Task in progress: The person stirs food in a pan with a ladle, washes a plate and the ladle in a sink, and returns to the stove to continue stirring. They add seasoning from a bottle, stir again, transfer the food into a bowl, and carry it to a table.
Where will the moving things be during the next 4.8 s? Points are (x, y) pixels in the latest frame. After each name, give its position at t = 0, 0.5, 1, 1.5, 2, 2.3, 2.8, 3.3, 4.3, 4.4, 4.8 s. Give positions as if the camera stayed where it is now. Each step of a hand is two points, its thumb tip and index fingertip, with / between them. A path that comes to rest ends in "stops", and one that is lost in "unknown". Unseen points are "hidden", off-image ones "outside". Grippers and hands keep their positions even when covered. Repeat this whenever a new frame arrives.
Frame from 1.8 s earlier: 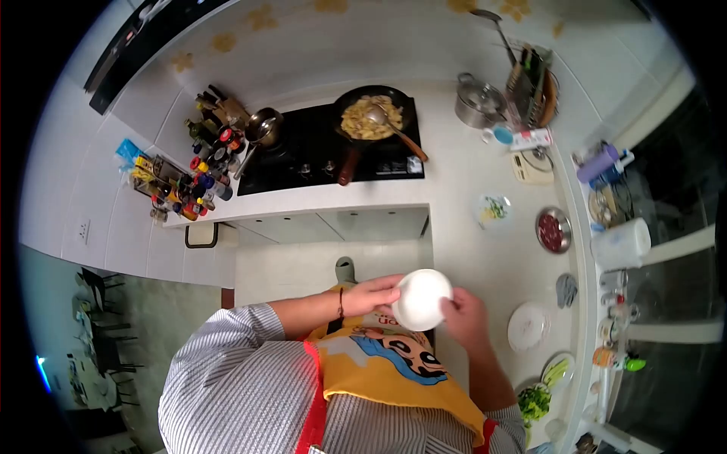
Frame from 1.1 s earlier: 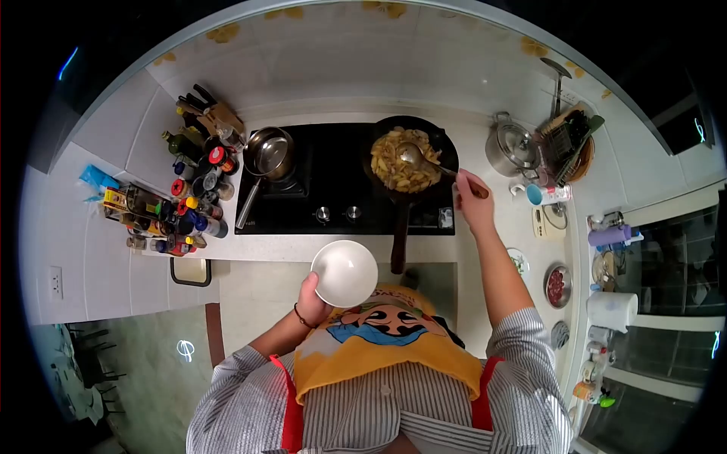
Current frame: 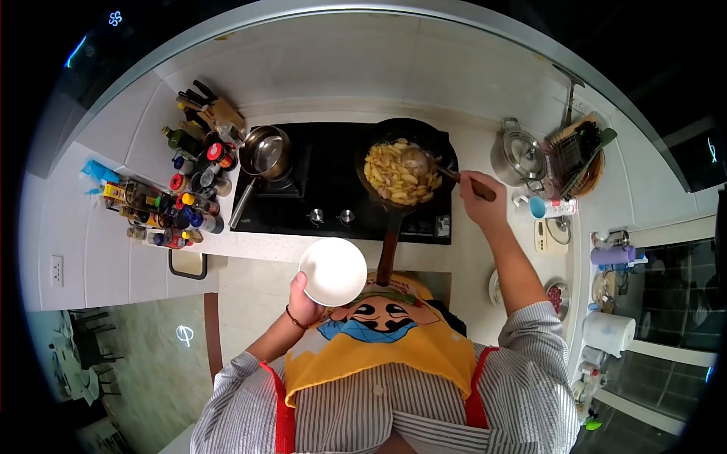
small white bowl: (333, 271) (339, 265) (341, 266) (338, 256) (338, 258) (337, 252) (369, 193) (362, 165) (358, 170) (369, 170) (432, 191)
steel ladle with wooden handle: (443, 171) (437, 175) (443, 170) (452, 163) (441, 173) (457, 174) (479, 162) (433, 192) (371, 238) (404, 253) (559, 303)
left hand: (295, 267)/(327, 251) (302, 260)/(334, 245) (305, 258)/(336, 245) (301, 255)/(327, 240) (301, 257)/(329, 243) (304, 255)/(329, 242) (353, 199)/(362, 190) (337, 177)/(353, 163) (330, 176)/(348, 169) (342, 179)/(358, 172) (413, 201)/(423, 194)
right hand: (464, 178)/(462, 175) (448, 189)/(448, 183) (473, 170)/(467, 171) (494, 168)/(486, 170) (469, 174)/(463, 175) (498, 178)/(488, 179) (552, 180)/(536, 176) (496, 282)/(499, 257) (441, 320)/(442, 306) (460, 326)/(461, 312) (534, 335)/(541, 329)

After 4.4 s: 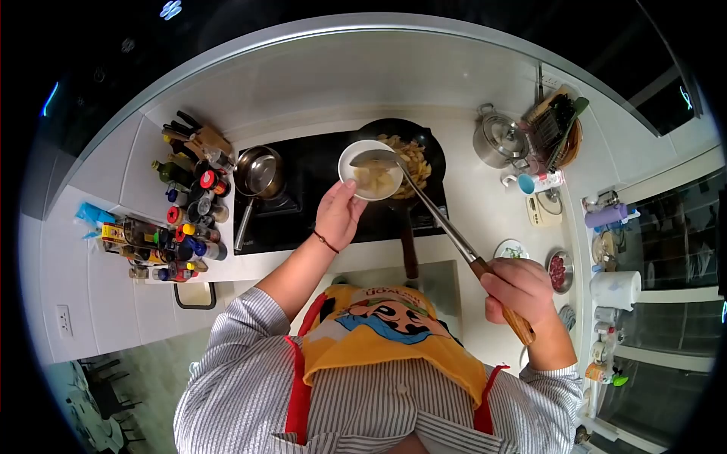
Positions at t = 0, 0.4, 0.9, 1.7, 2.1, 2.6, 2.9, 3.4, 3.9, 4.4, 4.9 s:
small white bowl: (370, 170) (424, 179) (464, 184) (491, 223) stops
steel ladle with wooden handle: (441, 219) (523, 236) (568, 236) (581, 271) (569, 229) (446, 161) (410, 164) (432, 182) (429, 186) (430, 185) (441, 165)
black wok with wooden handle: (409, 157) (409, 157) (409, 157) (409, 157) (409, 157) (396, 167) (391, 165) stops
left hand: (348, 181)/(361, 173) (417, 191)/(424, 184) (465, 194)/(466, 188) (493, 229)/(491, 231) (489, 254)/(482, 249) (418, 257)/(404, 255) (417, 257)/(413, 262) (416, 259)/(411, 264) (416, 259)/(413, 266) (414, 260)/(410, 265) (405, 254)/(404, 262)
right hand: (486, 290)/(485, 276) (551, 290)/(556, 281) (589, 285)/(593, 278) (606, 319)/(601, 305) (597, 296)/(582, 273) (472, 195)/(461, 170) (434, 197)/(428, 176) (476, 207)/(466, 190) (468, 207)/(455, 200) (463, 211)/(452, 192) (463, 201)/(459, 183)

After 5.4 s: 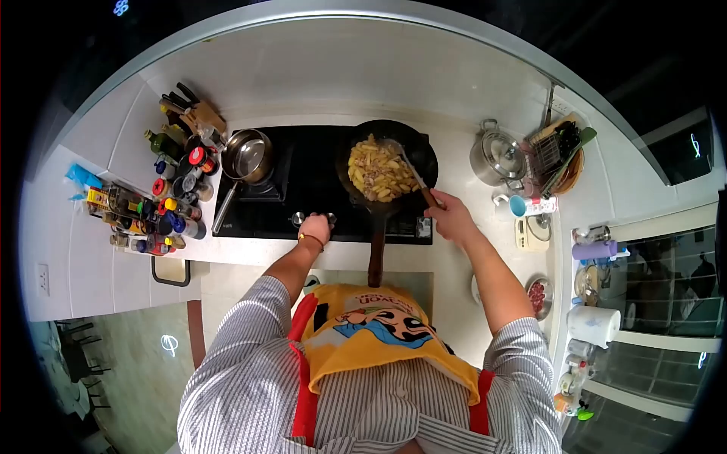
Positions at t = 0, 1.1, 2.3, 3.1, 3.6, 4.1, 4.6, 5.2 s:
steel ladle with wooden handle: (413, 173) (472, 205) (502, 182) (465, 208) (484, 202) (458, 197) (426, 250) hidden
black wok with wooden handle: (384, 165) (401, 167) (405, 168) (406, 170) (408, 174) (410, 174) (350, 207) hidden
left hand: (330, 225)/(324, 220) (377, 248)/(386, 261) (378, 252)/(383, 265) (377, 252)/(382, 262) (381, 258)/(381, 269) (378, 264)/(378, 268) (328, 327)/(328, 307) (217, 453)/(222, 448)
right hand: (429, 212)/(431, 193) (499, 226)/(481, 209) (517, 196)/(512, 185) (476, 217)/(475, 215) (512, 226)/(512, 214) (482, 221)/(483, 215) (396, 336)/(385, 329) (215, 376)/(219, 373)

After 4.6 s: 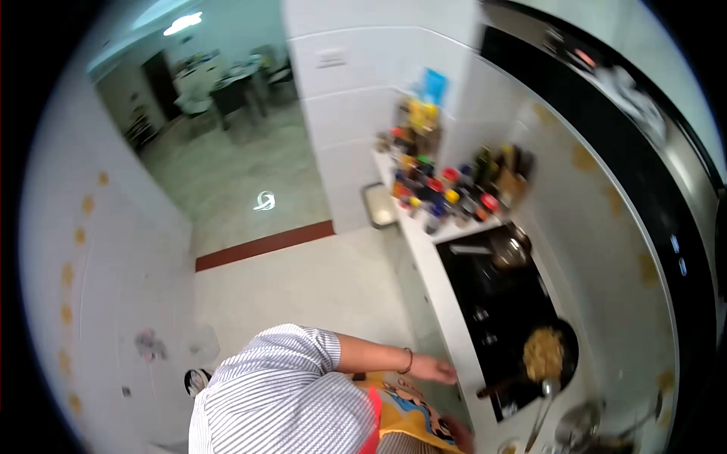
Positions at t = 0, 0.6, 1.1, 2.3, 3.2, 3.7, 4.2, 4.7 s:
left hand: (453, 383)/(453, 374) (220, 281)/(226, 286) (161, 114)/(162, 112) (177, 65)/(178, 64) (181, 93)/(182, 93) (173, 121)/(171, 124) (182, 97)/(182, 98) (187, 100)/(188, 102)
right hand: (443, 433)/(444, 423) (324, 282)/(326, 286) (280, 175)/(286, 176) (244, 112)/(246, 113) (212, 78)/(216, 78) (217, 82)/(222, 82) (221, 71)/(222, 72) (221, 72)/(221, 73)

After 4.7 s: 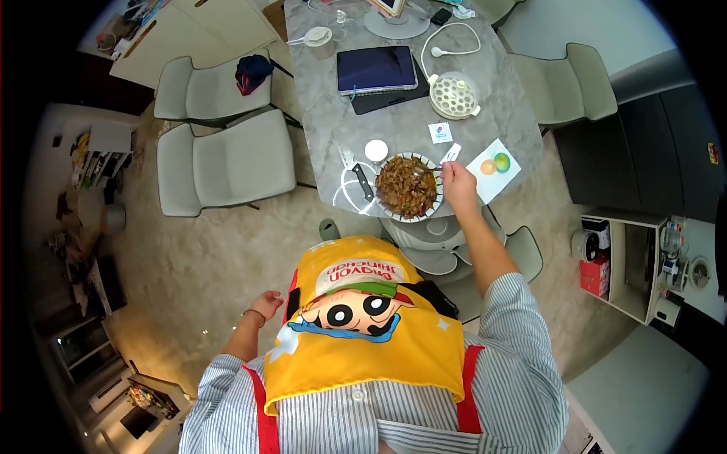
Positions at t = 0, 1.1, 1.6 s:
metal spoon: (429, 170) (425, 178) (446, 157)
left hand: (281, 301)/(280, 295) (280, 288)/(279, 283) (314, 215)/(329, 221)
right hand: (446, 166)/(445, 168) (446, 183)/(441, 181) (474, 167)/(466, 169)

